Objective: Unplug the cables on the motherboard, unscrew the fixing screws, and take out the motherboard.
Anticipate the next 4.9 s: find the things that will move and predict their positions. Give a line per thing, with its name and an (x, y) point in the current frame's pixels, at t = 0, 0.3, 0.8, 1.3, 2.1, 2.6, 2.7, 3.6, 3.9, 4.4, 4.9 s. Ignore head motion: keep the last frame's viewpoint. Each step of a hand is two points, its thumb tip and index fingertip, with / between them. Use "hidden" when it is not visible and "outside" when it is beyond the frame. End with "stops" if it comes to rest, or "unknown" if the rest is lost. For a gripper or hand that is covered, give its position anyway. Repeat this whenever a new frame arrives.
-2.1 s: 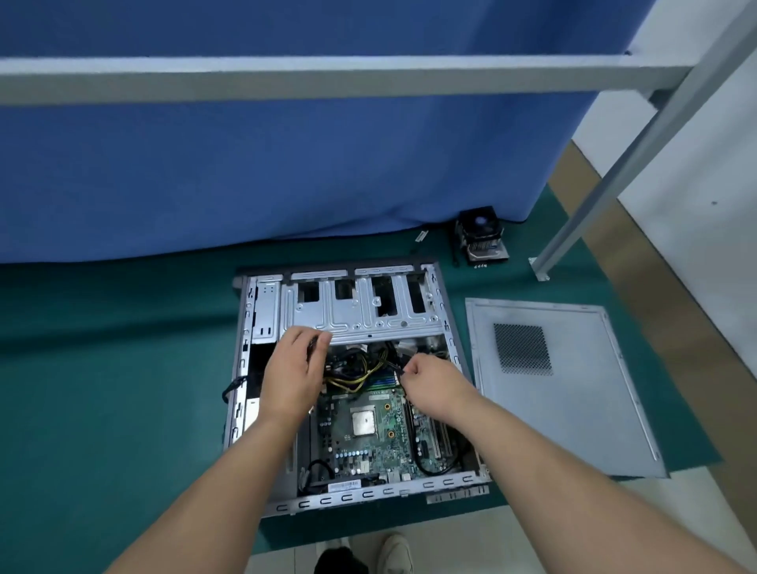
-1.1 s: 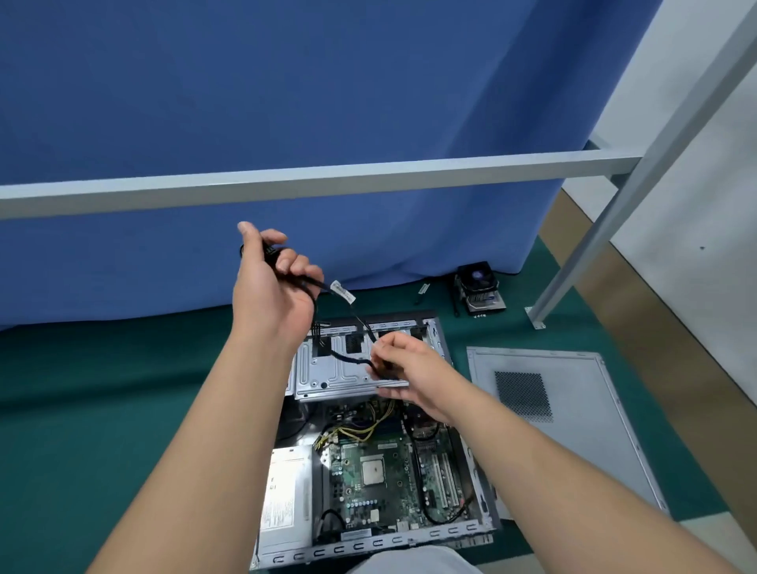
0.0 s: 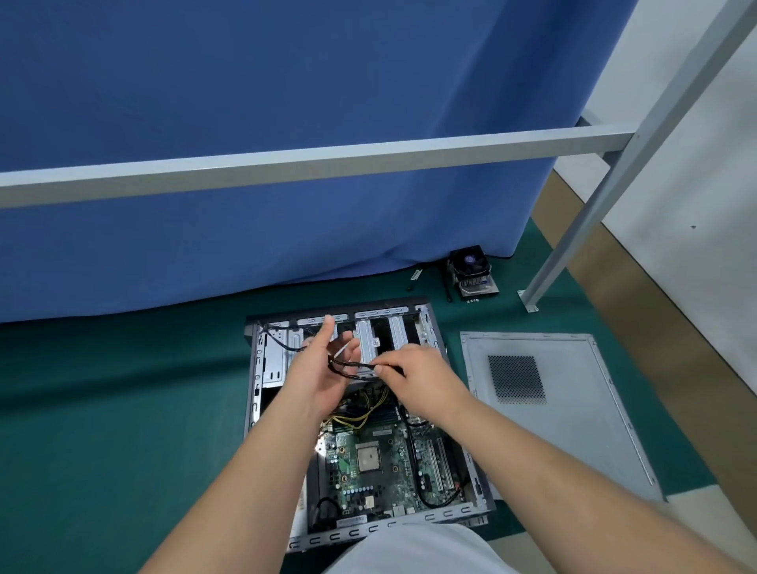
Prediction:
black cable with white label: (341, 363) (328, 357) (369, 367) (382, 369) (387, 364) (376, 384) (380, 386) (402, 334) (410, 311) (437, 293) (427, 274)
left hand: (336, 317)/(341, 332) (319, 323)/(320, 327) (363, 348)/(369, 353) (405, 376)/(390, 417) (398, 374)/(399, 397) (382, 400)/(374, 415) (386, 399)/(373, 412) (374, 281)/(385, 303) (385, 264)/(394, 285) (363, 291)/(352, 311) (357, 294)/(351, 313)
right hand: (379, 361)/(371, 358) (386, 359)/(396, 379) (375, 403)/(382, 358) (393, 335)/(390, 364) (382, 345)/(373, 362) (392, 406)/(371, 336) (388, 396)/(370, 357) (401, 335)/(400, 354) (406, 322)/(411, 339) (436, 292)/(435, 298) (423, 285)/(433, 291)

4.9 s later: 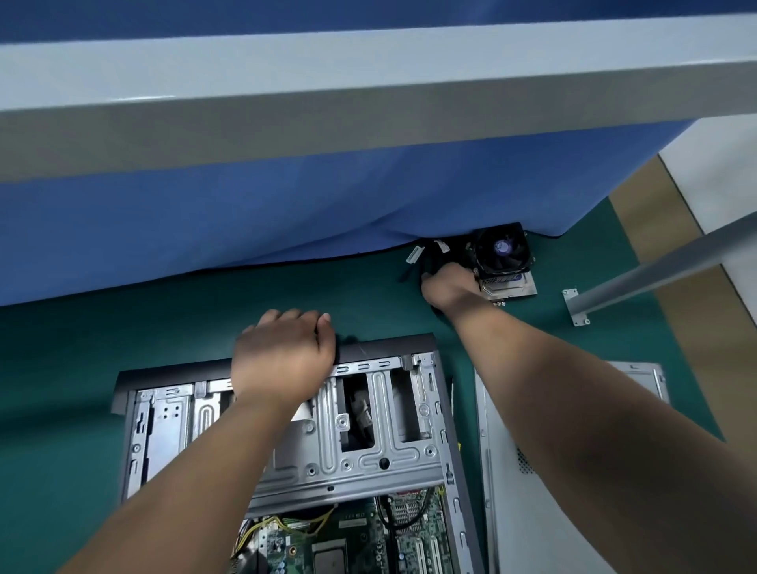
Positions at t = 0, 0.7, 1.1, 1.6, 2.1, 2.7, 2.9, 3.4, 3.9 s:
black cable with white label: (435, 259) (443, 283) stops
left hand: (320, 317)/(311, 341) (333, 346)/(331, 329) (237, 524)/(248, 466) (235, 536)/(246, 474) (228, 539)/(244, 477) (223, 535)/(246, 478) (223, 537)/(246, 477) (223, 540)/(249, 476) (222, 543)/(248, 476)
right hand: (428, 278)/(441, 282) (410, 371)/(424, 336) (399, 545)/(398, 492) (373, 551)/(347, 484) (338, 498)/(350, 503) (342, 460)/(325, 442) (334, 460)/(325, 440) (335, 455)/(324, 443) (332, 459)/(321, 448)

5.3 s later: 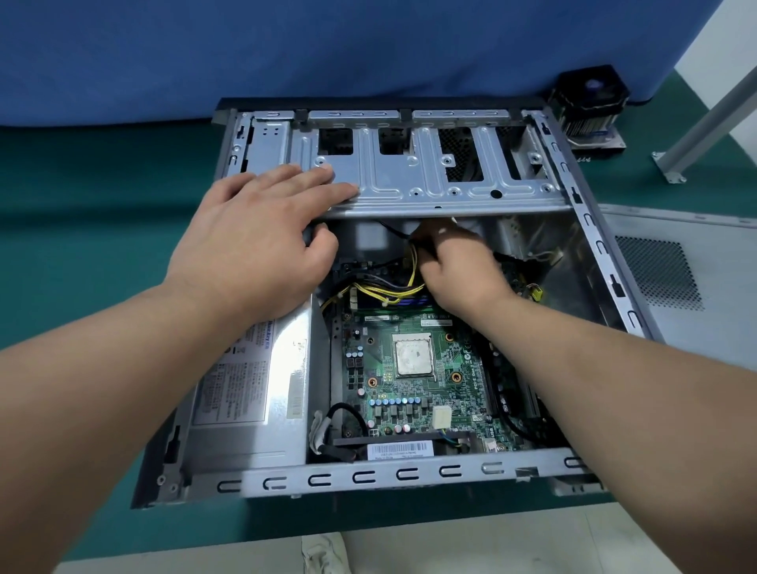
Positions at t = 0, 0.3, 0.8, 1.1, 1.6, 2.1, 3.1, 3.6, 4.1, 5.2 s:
yellow power wires with white connectors: (381, 292) (381, 292) (381, 292) (388, 296) (427, 273) (392, 286) (389, 282) (395, 285) (395, 285) (348, 240)
left hand: (322, 222)/(350, 175) (320, 224)/(349, 176) (321, 227)/(347, 179) (332, 226)/(351, 179) (438, 339)/(444, 331) (417, 358)/(455, 332) (422, 356)/(457, 334) (424, 357)/(456, 335) (430, 345)/(448, 336) (334, 285)/(337, 277)
right hand: (425, 256)/(411, 244) (434, 265)/(418, 258) (476, 275)/(474, 267) (464, 271)/(447, 261) (454, 259)/(434, 248) (463, 256)/(443, 243) (462, 256)/(450, 236) (474, 290)/(478, 280) (494, 300)/(542, 307) (506, 276)/(541, 297)

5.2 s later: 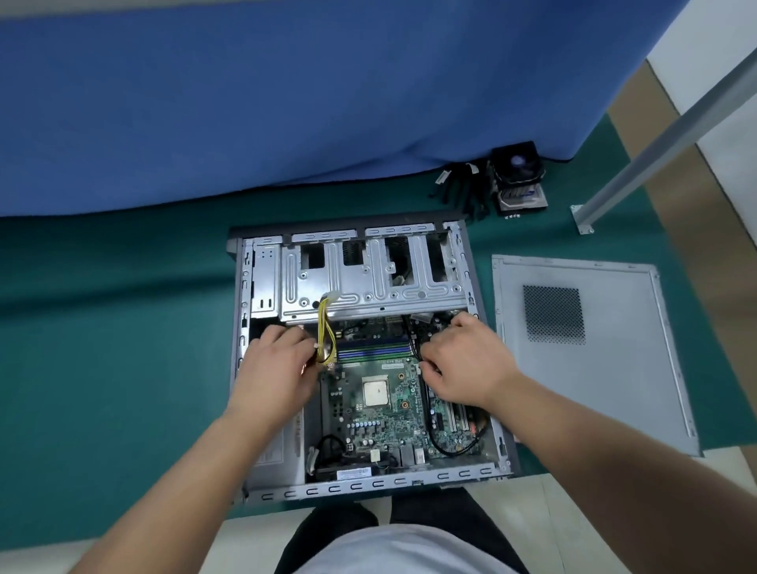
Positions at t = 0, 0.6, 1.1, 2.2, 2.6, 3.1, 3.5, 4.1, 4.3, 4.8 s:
yellow power wires with white connectors: (324, 331) (301, 324) (286, 299) (306, 292) (309, 292) (288, 283) stops
thin black cable with green connector: hidden hidden hidden hidden hidden hidden (343, 330) (342, 329) (342, 331) (392, 345)
left hand: (317, 366)/(318, 360) (303, 348)/(285, 358) (290, 299)/(281, 305) (296, 303)/(304, 284) (293, 304)/(304, 282) (286, 317)/(294, 285) stops
right hand: (425, 354)/(446, 367) (422, 354)/(444, 367) (424, 351)/(444, 364) (426, 353)/(447, 366) (424, 367)/(439, 361) (344, 339)/(352, 349) (342, 339)/(344, 343) (343, 336)/(341, 333) (342, 339)/(341, 334) (403, 346)/(399, 347)

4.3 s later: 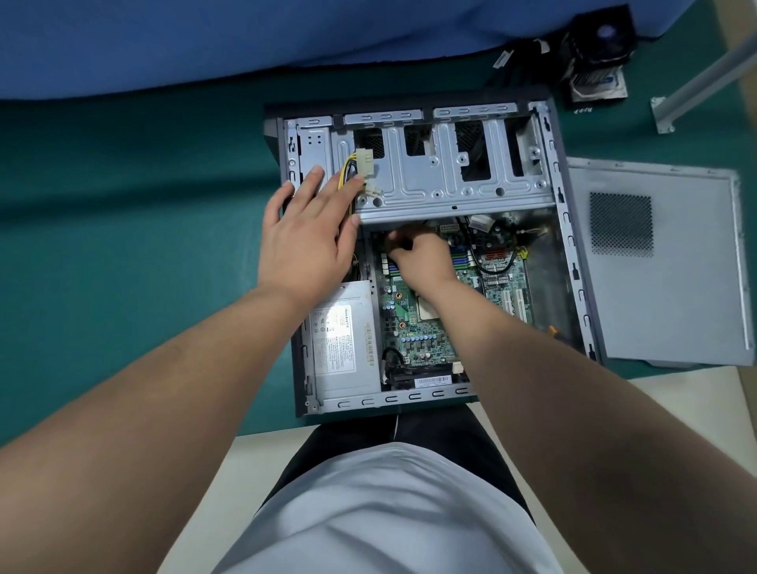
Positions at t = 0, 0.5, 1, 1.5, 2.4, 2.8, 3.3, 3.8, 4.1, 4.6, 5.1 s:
yellow power wires with white connectors: (348, 170) (346, 171) (345, 170) (349, 215) stops
thin black cable with green connector: (393, 241) (467, 250) (476, 266) (452, 281) (468, 268) (466, 271) (485, 268) (533, 267) (550, 254) (512, 246) (513, 193)
black cable with yellow connector: hidden hidden hidden hidden hidden (460, 283) (470, 300) (438, 299) (420, 263) (442, 272) (429, 273)
left hand: (346, 215)/(351, 179) (348, 216)/(352, 179) (351, 216)/(354, 176) (446, 283)/(448, 264) (460, 276)/(459, 286) (472, 267)/(484, 277) (463, 267)/(471, 279) (435, 271)/(443, 275) (434, 273)/(410, 241) (449, 283)/(450, 274) (436, 282)/(434, 271)
right hand: (394, 250)/(390, 245) (480, 251)/(476, 252) (484, 268)/(484, 270) (459, 277)/(459, 277) (485, 269)/(471, 257) (480, 275)/(466, 265) (491, 279)/(472, 277) (532, 279)/(543, 277) (544, 270)/(557, 265) (511, 255)/(520, 256) (534, 186)/(521, 190)

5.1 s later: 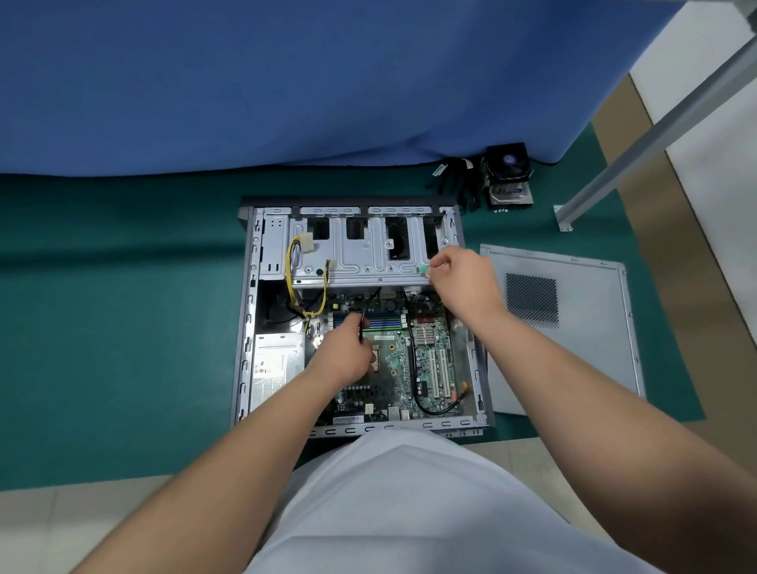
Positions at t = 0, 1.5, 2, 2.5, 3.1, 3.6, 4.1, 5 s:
left hand: (365, 338)/(366, 329) (351, 336)/(353, 285) (351, 338)/(366, 291) (361, 328)/(375, 293) (342, 330)/(359, 311) (277, 312)/(295, 294) stops
right hand: (437, 267)/(429, 269) (439, 270)/(429, 269) (420, 266)/(419, 268) (395, 324)/(395, 312) (390, 352)/(381, 336) (350, 352)/(338, 329) (334, 340)/(325, 324) (333, 356)/(334, 353)

